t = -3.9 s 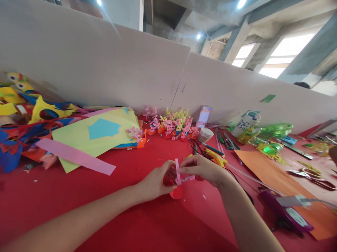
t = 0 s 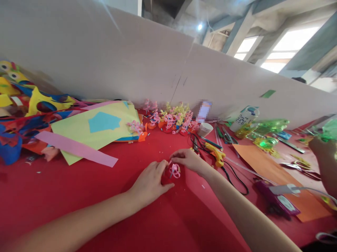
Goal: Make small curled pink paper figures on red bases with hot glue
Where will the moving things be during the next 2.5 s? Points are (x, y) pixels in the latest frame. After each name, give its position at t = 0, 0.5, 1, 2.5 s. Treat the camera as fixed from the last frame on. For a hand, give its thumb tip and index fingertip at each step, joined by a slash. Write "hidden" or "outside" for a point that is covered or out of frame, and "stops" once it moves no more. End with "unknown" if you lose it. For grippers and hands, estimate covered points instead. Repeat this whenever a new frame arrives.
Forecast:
curled pink paper figure on red base: (173, 172) (167, 169) (162, 165) (161, 165)
left hand: (171, 185)/(168, 168) (163, 177)/(165, 167) (161, 169)/(161, 159) (160, 168)/(162, 166)
right hand: (172, 160)/(170, 159) (175, 170)/(170, 168) (169, 167)/(165, 165) (170, 168)/(169, 169)

